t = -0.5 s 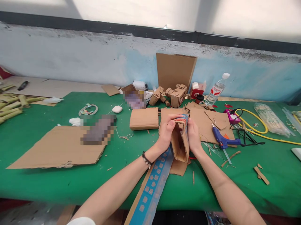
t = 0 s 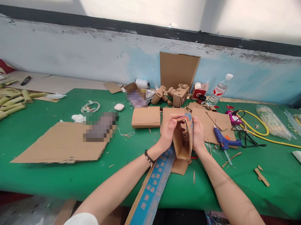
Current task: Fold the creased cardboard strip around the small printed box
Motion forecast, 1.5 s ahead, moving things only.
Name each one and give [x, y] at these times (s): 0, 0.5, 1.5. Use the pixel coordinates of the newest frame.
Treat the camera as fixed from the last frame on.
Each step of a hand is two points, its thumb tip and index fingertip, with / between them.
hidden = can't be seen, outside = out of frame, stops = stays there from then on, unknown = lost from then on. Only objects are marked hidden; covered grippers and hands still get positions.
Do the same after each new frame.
left hand: [174, 118]/[183, 116] [174, 120]/[183, 117] [169, 113]/[175, 109]
right hand: [195, 116]/[188, 124] [194, 115]/[192, 127] [183, 129]/[182, 110]

